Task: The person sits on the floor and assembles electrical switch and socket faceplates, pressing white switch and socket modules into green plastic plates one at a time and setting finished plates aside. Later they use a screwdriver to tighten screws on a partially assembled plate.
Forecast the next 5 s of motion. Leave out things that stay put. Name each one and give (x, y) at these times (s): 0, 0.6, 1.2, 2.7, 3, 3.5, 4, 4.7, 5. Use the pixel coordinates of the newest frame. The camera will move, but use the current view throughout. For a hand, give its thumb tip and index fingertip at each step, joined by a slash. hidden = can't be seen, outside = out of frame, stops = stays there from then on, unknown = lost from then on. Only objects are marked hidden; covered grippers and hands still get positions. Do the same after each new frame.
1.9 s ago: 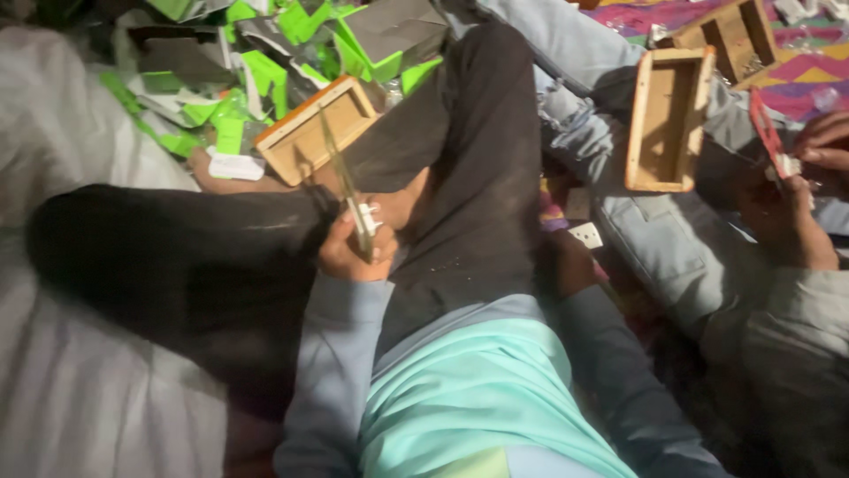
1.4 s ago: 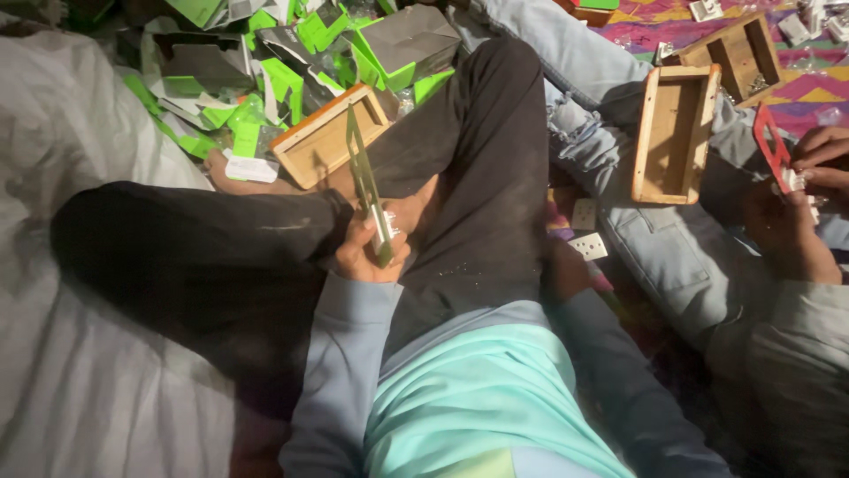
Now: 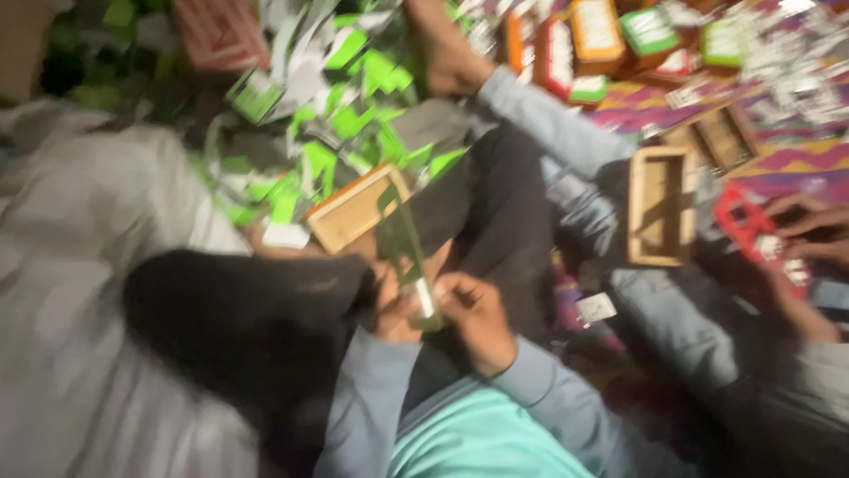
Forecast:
green plastic faceplate: (409, 256) (399, 263) (401, 266) (425, 267) (411, 264) (392, 260) stops
left hand: (415, 300)/(416, 241) (406, 301)/(407, 265) (406, 304)/(405, 267) (433, 302)/(421, 250) (418, 292)/(420, 259) (401, 282)/(399, 263) (396, 282)/(393, 260) (400, 277)/(396, 259) (403, 280)/(398, 260)
right hand: (439, 293)/(434, 297) (430, 302)/(427, 301) (431, 307)/(429, 302) (436, 277)/(427, 281) (446, 274)/(425, 278) (457, 291)/(448, 270) (471, 283)/(456, 272) (466, 281)/(461, 263) (471, 271)/(458, 279)

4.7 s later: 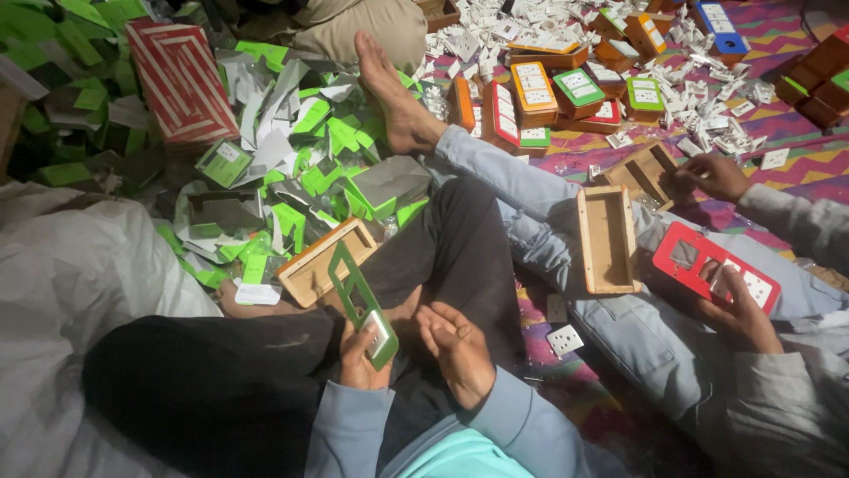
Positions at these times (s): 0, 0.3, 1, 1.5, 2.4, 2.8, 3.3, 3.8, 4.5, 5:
green plastic faceplate: (361, 304) (363, 306) (377, 302) (375, 304) (376, 304) (377, 304) (377, 303) (377, 306) (391, 308) (389, 298)
left hand: (371, 326)/(367, 308) (373, 328)/(368, 308) (379, 334)/(380, 306) (375, 339)/(388, 297) (376, 341)/(390, 296) (378, 338)/(388, 310) (385, 342)/(394, 295) (385, 346)/(397, 298) (394, 349)/(402, 296) (405, 335)/(387, 283)
right hand: (438, 325)/(433, 307) (443, 315)/(431, 324) (422, 323)/(417, 317) (401, 334)/(393, 334) (403, 344)/(394, 340) (403, 345)/(396, 340) (407, 339)/(392, 340) (399, 346)/(390, 343) (409, 325)/(399, 330) (421, 320)/(407, 320)

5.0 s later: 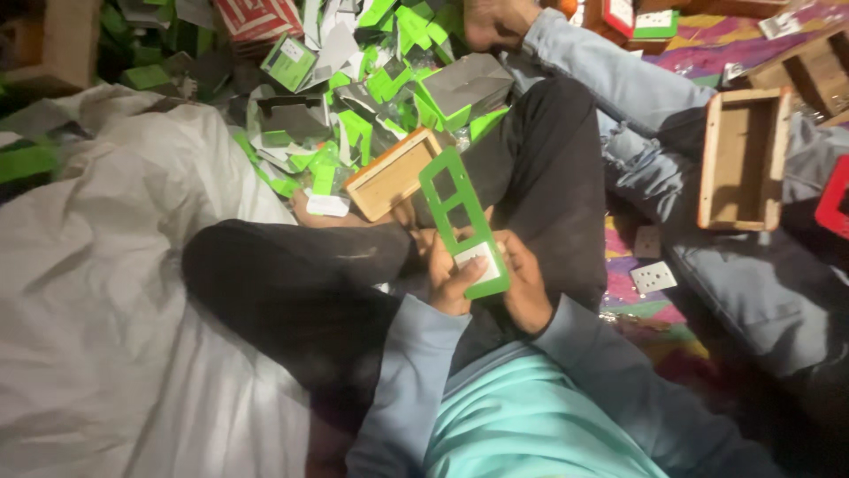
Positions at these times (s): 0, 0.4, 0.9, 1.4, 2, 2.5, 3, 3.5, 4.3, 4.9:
green plastic faceplate: (463, 223) (471, 225) (467, 229) (450, 226) (515, 317) (510, 316) (506, 315) (502, 315) (494, 301) (495, 302)
white socket module: (653, 278) (653, 278) (653, 278) (654, 279) (657, 283) (557, 313) (546, 294) (547, 312) (524, 292) (526, 288)
left hand: (480, 263)/(462, 207) (489, 267)/(470, 228) (480, 273)/(469, 212) (440, 241)/(443, 217) (517, 316)/(522, 286) (510, 305)/(524, 283) (506, 309)/(515, 286) (545, 353)/(540, 272) (539, 326)/(502, 249) (530, 315)/(506, 277)
right hand: (496, 249)/(480, 248) (500, 248)/(492, 259) (490, 255)/(484, 262) (665, 282)/(682, 279) (678, 285)/(674, 271) (558, 308)/(565, 298) (552, 291)/(566, 281) (567, 306)/(569, 290) outside (607, 216)/(611, 215)

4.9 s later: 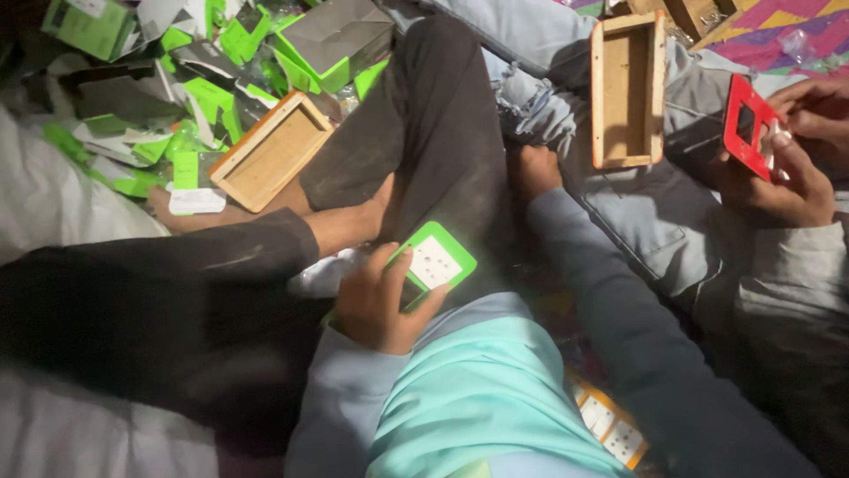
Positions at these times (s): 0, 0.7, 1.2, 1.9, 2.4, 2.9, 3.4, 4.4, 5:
green plastic faceplate: (405, 281) (413, 280) (413, 275) (413, 273) (401, 266) (379, 253) (389, 252) (395, 251) (397, 246)
white socket module: (432, 263) (433, 262) (434, 258) (436, 261) (413, 246) (364, 208) (372, 211) (382, 209) (385, 207)
left hand: (443, 287)/(410, 254) (447, 280)/(415, 254) (449, 276)/(419, 250) (453, 293)/(441, 239) (440, 276)/(403, 226) (336, 227)/(385, 195) (343, 229)/(396, 194) (354, 228)/(405, 195) (359, 223)/(404, 198)
right hand: (515, 163)/(518, 162) (518, 142)/(522, 144) (507, 221)/(507, 211) (457, 282)/(449, 244) (539, 245)/(540, 243) (543, 234)/(555, 241) (556, 221)/(567, 224) (501, 206)/(501, 184) (414, 208)/(414, 192)

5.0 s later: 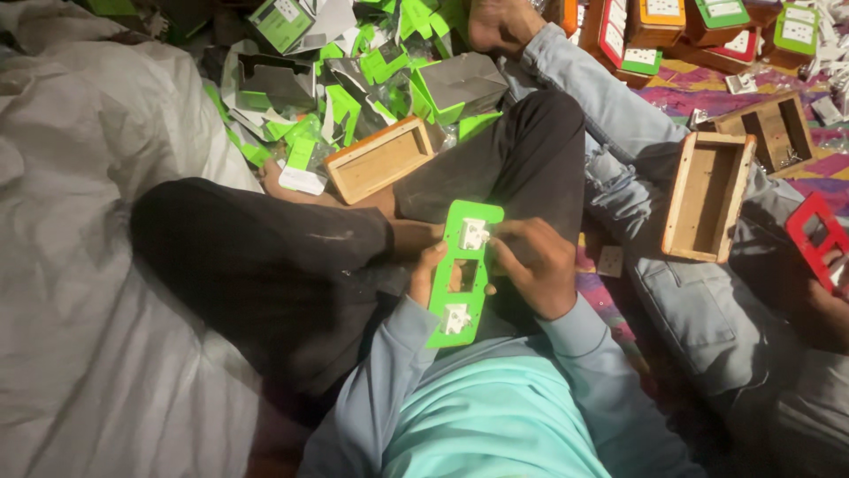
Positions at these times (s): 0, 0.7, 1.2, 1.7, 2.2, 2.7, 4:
green plastic faceplate: (463, 274) (463, 273) (457, 273) (449, 277) (448, 285) (436, 291) (504, 281)
white socket module: (474, 235) (473, 234) (468, 232) (457, 235) (457, 245) (444, 253) (514, 254)
left hand: (439, 243)/(480, 234) (440, 242)/(478, 235) (433, 236)/(479, 231) (424, 234)/(472, 229) (423, 246)/(469, 219) (434, 299)/(447, 283) (531, 304)/(522, 253)
right hand: (495, 243)/(501, 230) (498, 247)/(498, 230) (490, 253)/(493, 240) (509, 270)/(486, 249) (519, 269)/(482, 243) (500, 274)/(462, 246) (585, 218)/(589, 215)

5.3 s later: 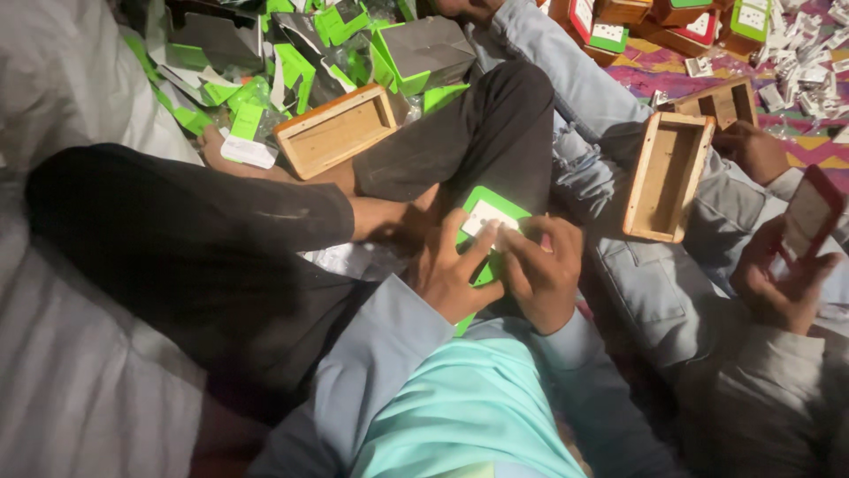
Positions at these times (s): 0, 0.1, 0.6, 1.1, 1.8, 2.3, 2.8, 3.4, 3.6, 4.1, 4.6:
green plastic faceplate: (475, 259) (475, 259) (475, 254) (462, 256) (456, 264) (459, 267) (462, 270) stops
white socket module: (490, 224) (490, 224) (488, 220) (472, 209) (490, 232) (486, 241) (494, 239) stops
left hand: (497, 284)/(498, 225) (494, 286)/(497, 228) (498, 274)/(501, 234) (473, 260)/(466, 209) (458, 243)/(476, 223) (468, 248)/(485, 226) (471, 254)/(491, 231) (476, 258)/(491, 233) stops
right hand: (507, 252)/(508, 232) (503, 255)/(507, 237) (539, 259)/(552, 237) (536, 287)/(537, 288) (537, 256)/(538, 246) (500, 236)/(496, 225) (509, 226)/(507, 221) (512, 232)/(513, 223) (511, 235)/(513, 229) stops

